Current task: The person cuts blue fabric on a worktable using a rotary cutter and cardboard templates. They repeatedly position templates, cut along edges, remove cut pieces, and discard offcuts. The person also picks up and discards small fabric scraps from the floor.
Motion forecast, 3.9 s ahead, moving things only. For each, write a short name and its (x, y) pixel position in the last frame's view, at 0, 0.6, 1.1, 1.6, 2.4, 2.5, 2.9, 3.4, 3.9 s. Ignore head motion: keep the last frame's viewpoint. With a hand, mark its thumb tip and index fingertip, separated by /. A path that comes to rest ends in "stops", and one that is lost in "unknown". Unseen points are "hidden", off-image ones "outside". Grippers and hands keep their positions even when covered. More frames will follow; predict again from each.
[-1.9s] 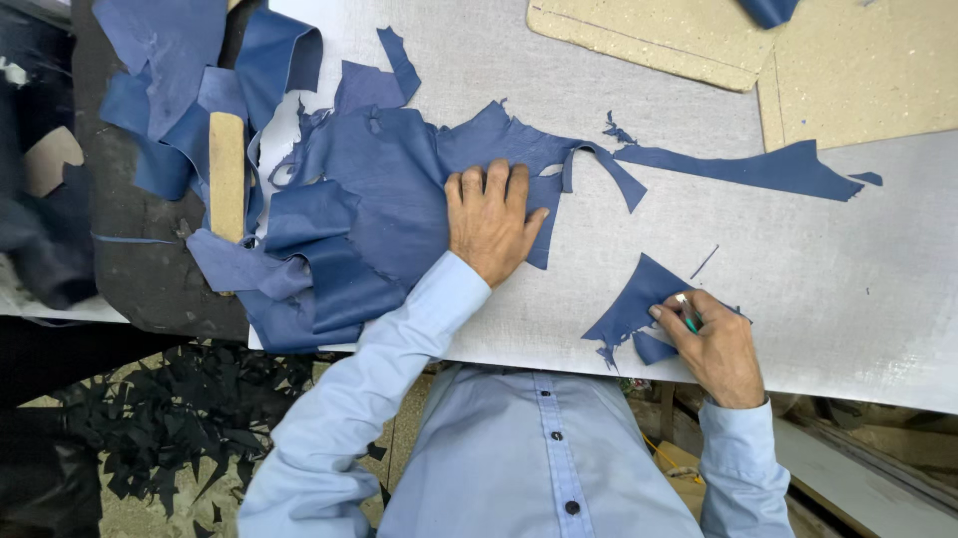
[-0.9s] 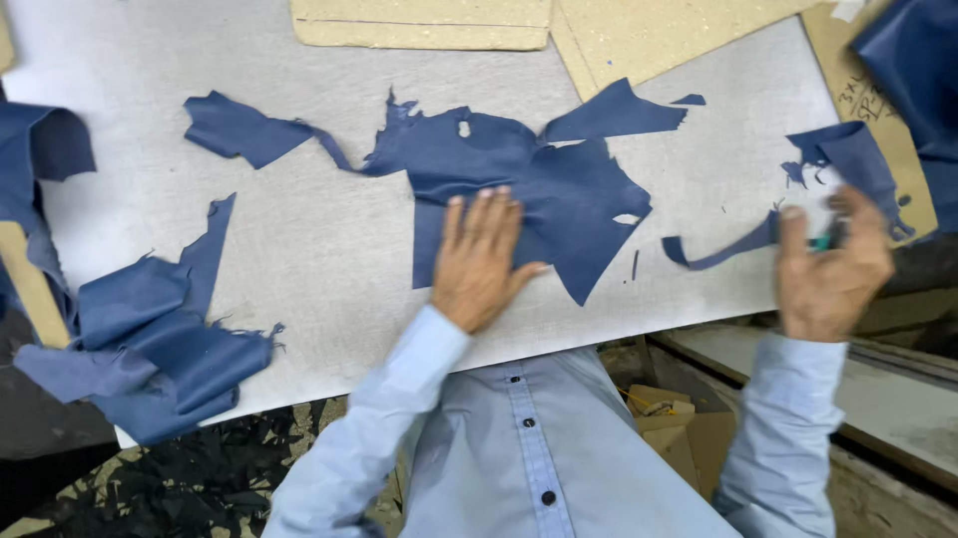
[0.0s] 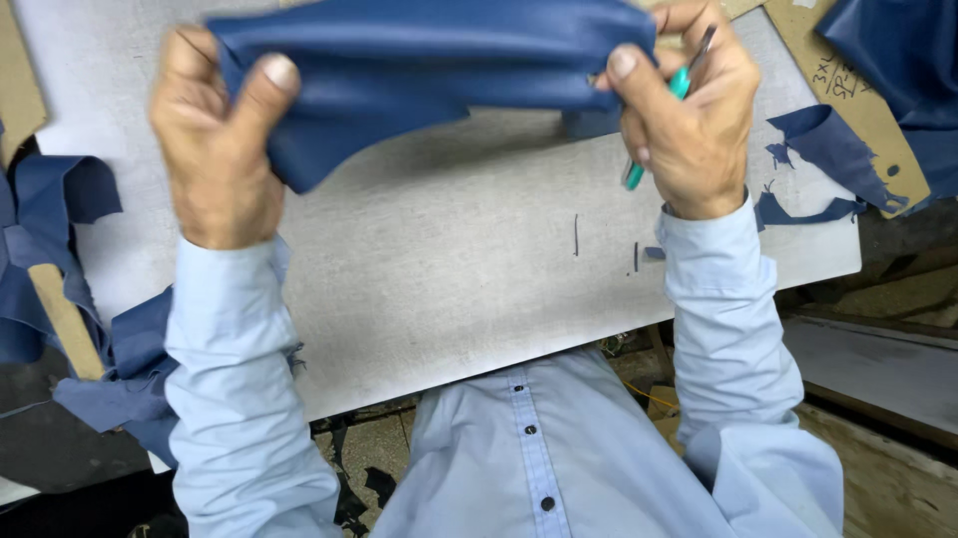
large ragged blue leather piece: (434, 67) (461, 246) (453, 246) (446, 244) (486, 233) stops
green-handled cutter knife: (666, 108) (609, 250) (599, 298) (566, 306) (650, 304) (661, 304) (887, 194) outside (936, 63)
wide tapered cardboard template: (583, 41) (583, 41) (583, 41) (583, 41) (583, 41) (583, 41) (583, 41) outside outside
left hand: (305, 85)/(281, 66) (419, 278)/(341, 236) (568, 335)/(543, 240) (349, 180)/(330, 154) (479, 306)/(444, 226) (496, 310)/(457, 225) (596, 300)/(565, 212) (496, 269)/(424, 229) (508, 260)/(431, 217)
right hand: (629, 72)/(637, 63) (582, 246)/(593, 230) (572, 273)/(578, 249) (461, 290)/(466, 237) (575, 285)/(610, 246) (646, 277)/(683, 249) (851, 172)/(910, 139) (674, 8)/outside (895, 11)/(907, 5)

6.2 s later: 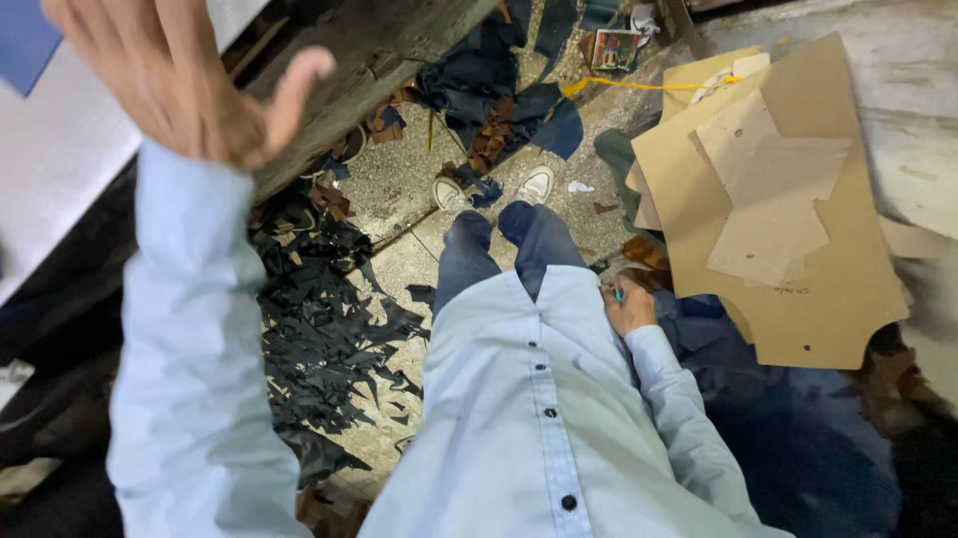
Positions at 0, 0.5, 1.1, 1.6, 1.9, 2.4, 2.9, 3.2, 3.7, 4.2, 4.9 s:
large ragged blue leather piece: (22, 37) (22, 37) (22, 37) (22, 37) (22, 37) (22, 37) (22, 37) (22, 37) (22, 37) (22, 37) outside
green-handled cutter knife: (617, 294) (566, 241) (569, 248) (572, 255) (555, 252) (545, 239) (456, 267) (441, 280) (421, 287) (493, 241) outside
yellow pencil: (430, 130) (430, 130) (435, 142) (435, 157) (411, 210) (352, 338) (3, 388) outside outside stops
right hand: (595, 279)/(601, 269) (557, 228)/(570, 236) (579, 254)/(587, 264) (564, 239)/(575, 250) (548, 246)/(564, 246) (513, 249)/(525, 233) (418, 276)/(437, 258) (394, 279)/(414, 262) (379, 280)/(399, 265) (459, 236)/(455, 236) outside

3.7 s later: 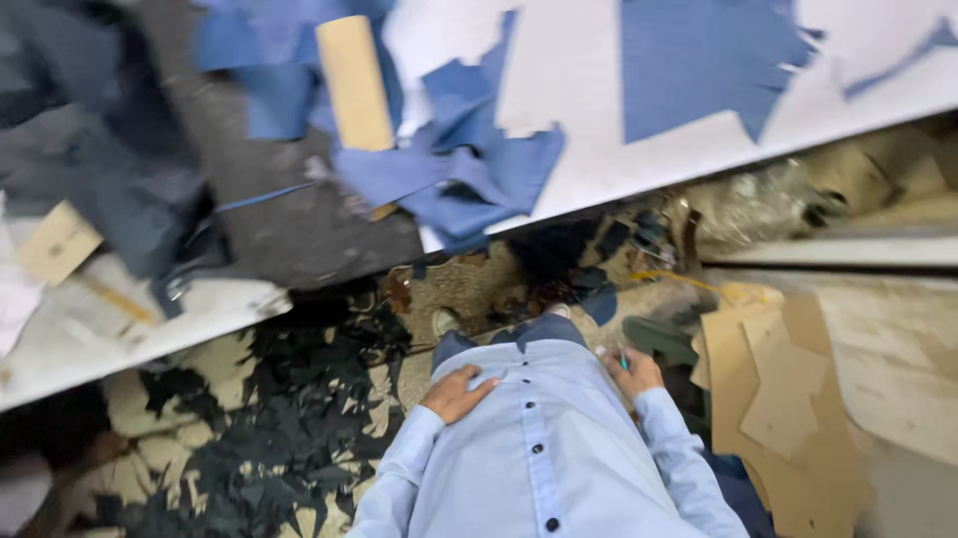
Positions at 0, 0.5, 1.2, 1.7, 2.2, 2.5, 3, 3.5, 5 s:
large ragged blue leather piece: (704, 60) (704, 60) (665, 61) (672, 59) (669, 64) (673, 61) (667, 67) (655, 65) (679, 43)
green-handled cutter knife: (623, 360) (678, 343) (754, 59) (772, 75) (778, 70) (778, 68) (777, 67) (774, 60) outside
left hand: (498, 373)/(478, 357) (592, 361)/(555, 359) (654, 152)/(647, 110) (750, 166)/(713, 77) (631, 101)/(575, 27) (652, 110)/(590, 41) (680, 227)/(659, 230) (678, 229)/(620, 250) (735, 193)/(717, 172)
right hand: (590, 346)/(597, 342) (659, 332)/(644, 333) (735, 70)/(759, 69) (749, 74)/(761, 79) (752, 70)/(760, 64) (755, 67)/(766, 55) (760, 64)/(775, 54) (758, 68)/(770, 59) outside

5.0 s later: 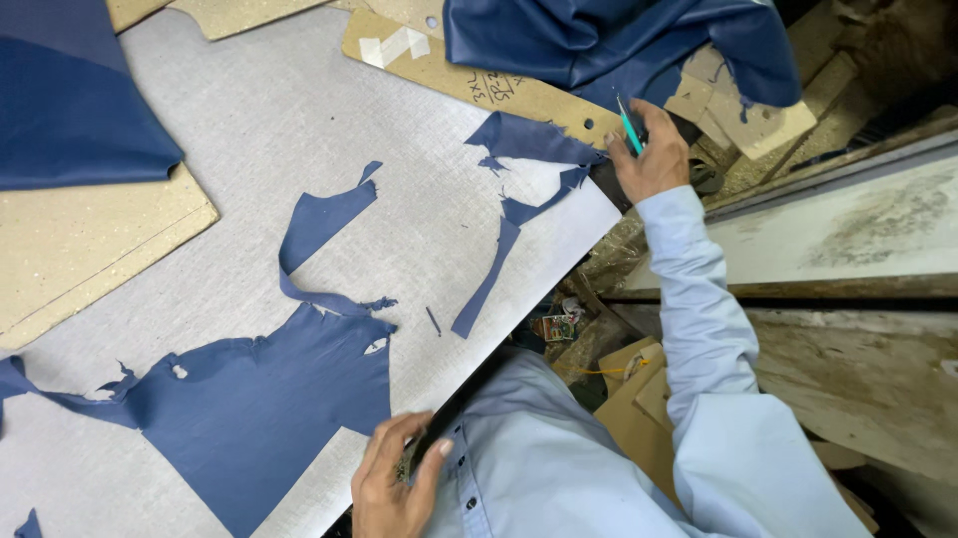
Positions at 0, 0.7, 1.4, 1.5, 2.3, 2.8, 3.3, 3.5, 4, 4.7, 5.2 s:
green-handled cutter knife: (630, 130) (595, 234) (370, 339) (364, 336) (420, 369) (454, 345) (365, 418) (304, 497) (355, 442) (423, 371) (416, 377)
long narrow cardboard template marked 3XL: (479, 82) (439, 140) (293, 443) (282, 440) (295, 447) (308, 447) (310, 444) (315, 436) (311, 445) (299, 451) (292, 455)
left hand: (435, 449)/(416, 424) (407, 473)/(363, 450) outside/(222, 526) outside/(212, 514) (258, 536)/(221, 514) outside/(227, 520) outside/(230, 517) (243, 519)/(241, 494) (251, 505)/(290, 451) outside/(232, 497) outside/(224, 510)
right hand: (610, 141)/(635, 106) (545, 238)/(545, 234) (379, 364)/(377, 346) (362, 349)/(352, 327) (420, 372)/(394, 349) (457, 355)/(455, 339) (391, 407)/(366, 408) (332, 485)/(297, 490) (349, 452)/(321, 454) (419, 379)/(408, 350) (413, 385)/(390, 354)

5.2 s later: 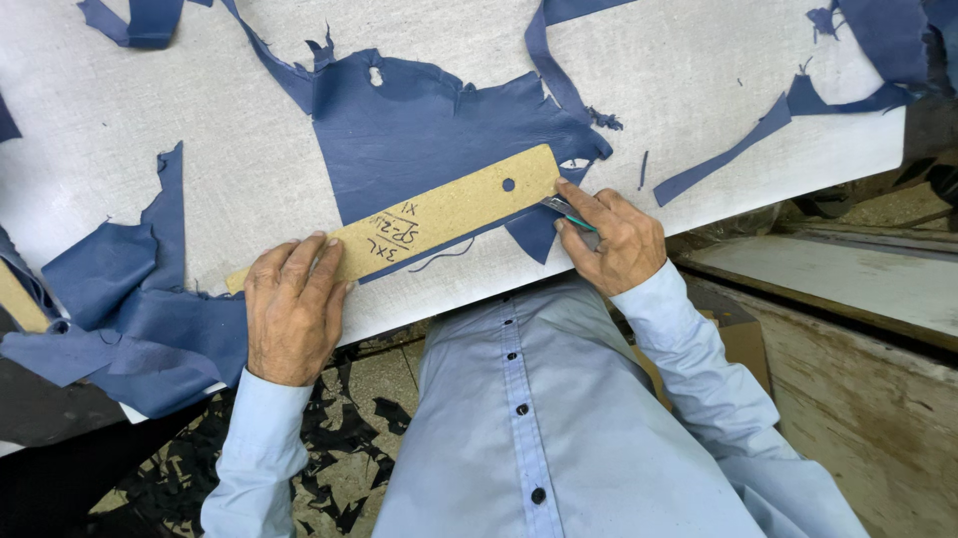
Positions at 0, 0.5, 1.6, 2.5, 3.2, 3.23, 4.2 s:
green-handled cutter knife: (573, 218) (571, 215) (358, 211) (585, 136) (611, 245) (615, 242) (406, 301)
long narrow cardboard template marked 3XL: (397, 232) (394, 222) (411, 222) (392, 226) (404, 219) (402, 219) (270, 156)
left hand: (346, 284)/(336, 244) (342, 275)/(332, 238) (528, 309)/(465, 229) (484, 271)/(461, 205) (444, 243)/(452, 181) (433, 251)/(436, 188) (338, 223)/(307, 187)
right hand: (562, 225)/(563, 180) (562, 223)/(561, 174) (393, 211)/(363, 195) (608, 149)/(588, 128) (605, 262)/(612, 237) (609, 260)/(617, 234) (427, 327)/(414, 295)

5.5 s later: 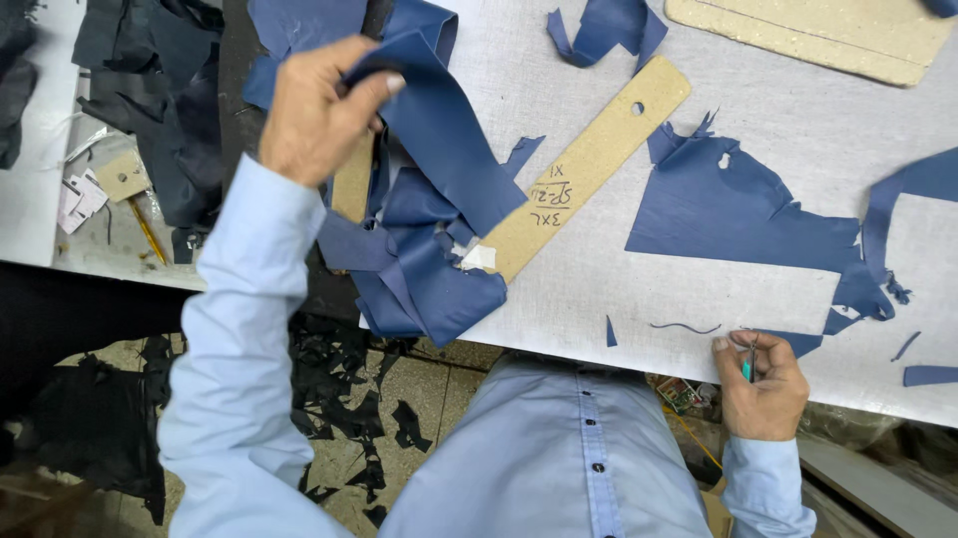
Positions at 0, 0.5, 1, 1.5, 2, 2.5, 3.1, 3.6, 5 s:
green-handled cutter knife: (747, 363) (734, 380) (729, 379) (751, 384) (805, 373) (850, 282) (812, 242) (628, 208) (866, 353)
long narrow cardboard template marked 3XL: (576, 176) (582, 163) (555, 161) (668, 230) (656, 235) (668, 233) (669, 231) (650, 237) (641, 228)
left hand: (394, 84)/(400, 66) (555, 240)/(535, 167) (504, 196)/(503, 190) (629, 244)/(649, 186) (605, 257)/(633, 219) (615, 254)/(642, 220) (618, 255)/(644, 219) (691, 365)/(670, 269) (661, 249)/(692, 200)
right hand: (722, 343)/(740, 339) (717, 357)/(742, 344) (714, 361)/(732, 347) (733, 369)/(754, 352) (784, 353)/(811, 339) (846, 285)/(867, 267) (817, 252)/(827, 232) (646, 230)/(640, 198) (841, 360)/(863, 346)

